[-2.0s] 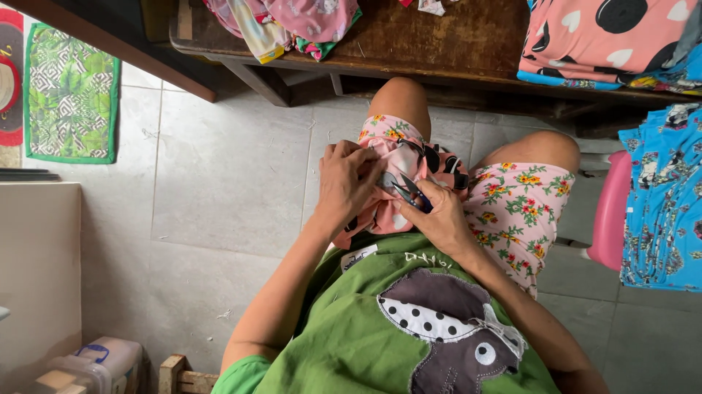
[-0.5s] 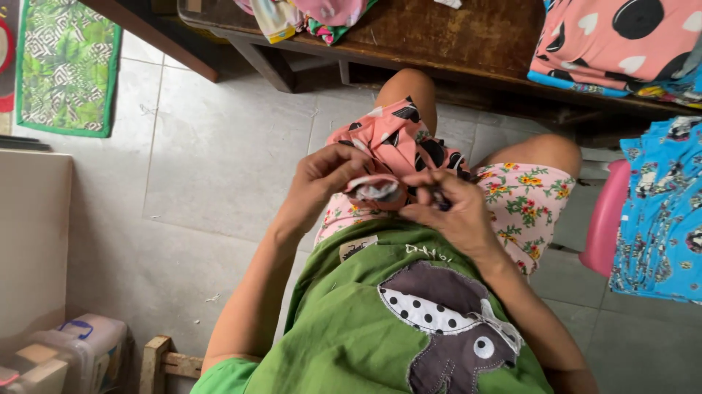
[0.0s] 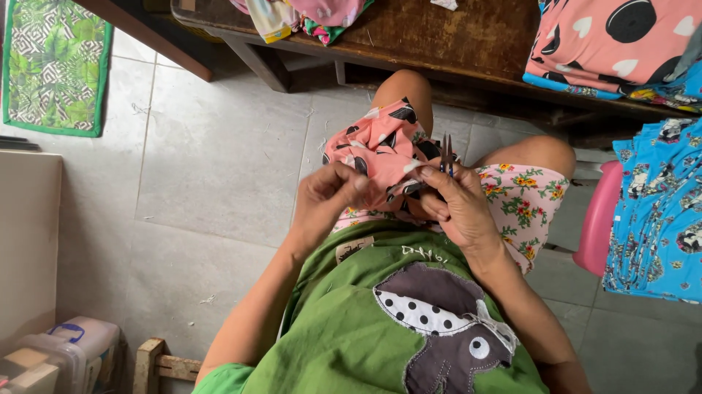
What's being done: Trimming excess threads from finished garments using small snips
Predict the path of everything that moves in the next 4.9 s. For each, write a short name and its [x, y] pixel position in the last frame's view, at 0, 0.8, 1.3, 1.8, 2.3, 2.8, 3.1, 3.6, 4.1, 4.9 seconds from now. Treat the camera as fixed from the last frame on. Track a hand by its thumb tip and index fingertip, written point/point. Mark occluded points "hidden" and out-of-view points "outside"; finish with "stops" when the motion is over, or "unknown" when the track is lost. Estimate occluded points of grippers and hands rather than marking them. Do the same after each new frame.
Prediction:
pink garment with black cookie and white heart print: [386, 159] [394, 155] [400, 156] [408, 154] [413, 152] [418, 154] [415, 152] [416, 152] [417, 154] [423, 161]
small dark thread snips: [448, 159] [440, 183] [421, 198] [424, 196] [475, 201] [438, 192] [432, 192] [445, 196] [460, 200] [473, 207]
left hand: [375, 183]/[366, 180] [371, 176]/[359, 169] [393, 183]/[370, 167] [410, 192]/[385, 169] [423, 184]/[398, 160] [413, 171]/[391, 143] [419, 177]/[396, 146] [424, 181]/[402, 150] [419, 198]/[422, 166] [430, 186]/[432, 203]
right hand: [423, 171]/[420, 169] [412, 179]/[413, 182] [409, 203]/[413, 204] [420, 204]/[422, 206] [478, 174]/[464, 190] [438, 200]/[436, 208] [430, 196]/[432, 200] [450, 187]/[442, 213] [426, 198]/[429, 197] [437, 191]/[441, 187]

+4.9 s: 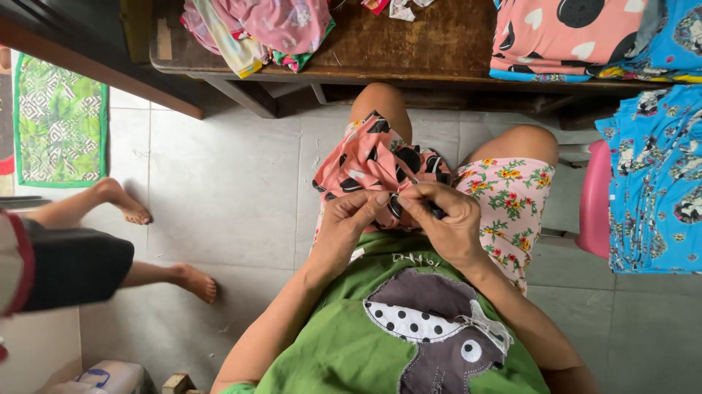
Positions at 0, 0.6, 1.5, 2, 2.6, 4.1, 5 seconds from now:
pink garment with black cookie and white heart print: [378, 171] [383, 170] [388, 169] [388, 170] [388, 170] [397, 129] [422, 194]
small dark thread snips: [433, 208] [422, 188] [427, 204] [427, 205] [437, 208] [610, 150] [530, 170]
left hand: [387, 193]/[393, 209] [376, 183]/[386, 183] [390, 190]/[396, 199] [390, 190]/[394, 199] [389, 190]/[395, 199] [157, 66]/[171, 70] [404, 140]/[399, 129]
right hand: [397, 197]/[400, 193] [428, 198]/[416, 202] [403, 207]/[419, 203] [398, 208]/[415, 202] [412, 204]/[421, 215] [562, 149]/[576, 145] [508, 165]/[519, 163]

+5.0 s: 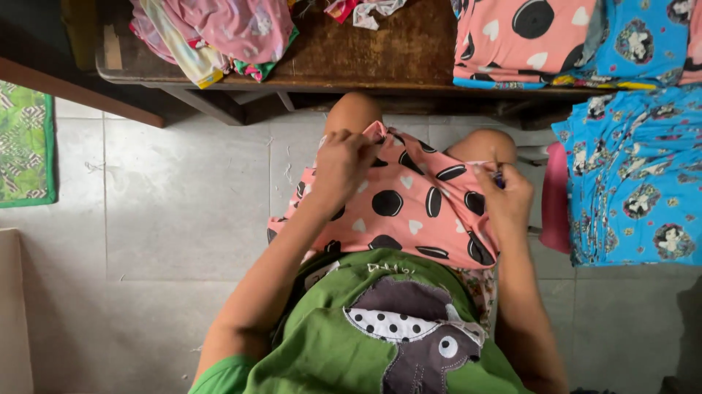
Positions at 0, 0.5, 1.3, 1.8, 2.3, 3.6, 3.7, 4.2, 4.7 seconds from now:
pink garment with black cookie and white heart print: [395, 202] [395, 197] [377, 208] [385, 205] [390, 205] [390, 201] [389, 202] [388, 202] [385, 198]
small dark thread snips: [498, 175] [520, 203] [404, 176] [422, 185] [408, 187] [426, 173] [425, 171] [417, 193] [407, 211]
left hand: [375, 149]/[370, 138] [348, 198]/[343, 189] [334, 211]/[336, 204] [353, 204]/[344, 207] [371, 204]/[366, 192] [333, 186]/[327, 182] [339, 190]/[332, 181] [362, 202]/[368, 203] [367, 212]/[372, 209]
right hand: [477, 171]/[487, 169] [483, 200]/[494, 193] [375, 181]/[381, 187] [397, 182]/[403, 184] [389, 194]/[393, 192] [405, 191]/[408, 193] [404, 189]/[408, 193] [379, 213]/[389, 192] [372, 210]/[374, 205]

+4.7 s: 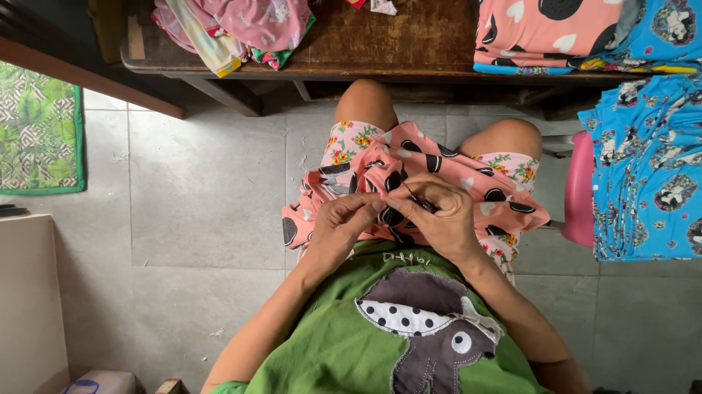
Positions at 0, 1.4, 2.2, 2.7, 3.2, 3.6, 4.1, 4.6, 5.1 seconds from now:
pink garment with black cookie and white heart print: [400, 188] [404, 187] [405, 189] [406, 188] [406, 187] [408, 187] [407, 186] [428, 189] [427, 198]
small dark thread snips: [422, 201] [422, 198] [435, 207] [446, 197] [424, 215] [421, 213] [419, 211] [510, 212] [562, 219]
left hand: [382, 202]/[387, 200] [394, 200]/[398, 193] [398, 205]/[416, 182] [401, 200]/[406, 205] [393, 191]/[398, 196] [392, 197]/[397, 204] [393, 198]/[398, 203] [388, 189]/[396, 182] [426, 193]/[435, 185]
right hand: [387, 201]/[389, 195] [413, 208]/[415, 218] [418, 218]/[418, 226] [427, 205]/[419, 210] [410, 226]/[425, 209] [408, 220]/[425, 204] [408, 219]/[421, 208] [517, 179]/[505, 200] [531, 220]/[544, 221]

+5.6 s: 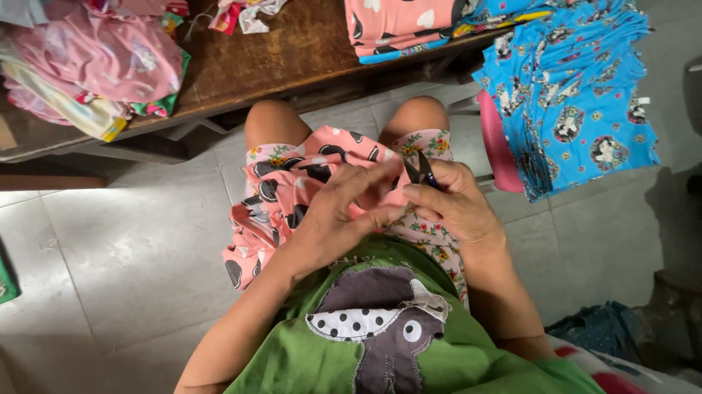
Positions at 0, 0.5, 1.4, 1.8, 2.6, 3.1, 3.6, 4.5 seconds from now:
pink garment with black cookie and white heart print: [307, 195] [285, 217] [284, 236] [291, 232] [300, 232] [267, 227] [257, 230] [264, 228]
small dark thread snips: [422, 174] [378, 205] [340, 195] [345, 187] [481, 167] [380, 178] [371, 208] [373, 197]
left hand: [398, 213]/[394, 164] [330, 212]/[335, 210] [293, 220]/[299, 228] [288, 209]/[294, 211] [245, 255]/[240, 244] [329, 219]/[339, 204] [327, 205]/[336, 201] [318, 194]/[329, 199]
right hand: [401, 195]/[410, 193] [354, 239]/[363, 223] [317, 230]/[318, 180] [316, 218]/[318, 192] [453, 202]/[453, 200] [367, 201]/[365, 198] [337, 219]/[338, 194] [363, 209]/[373, 212]

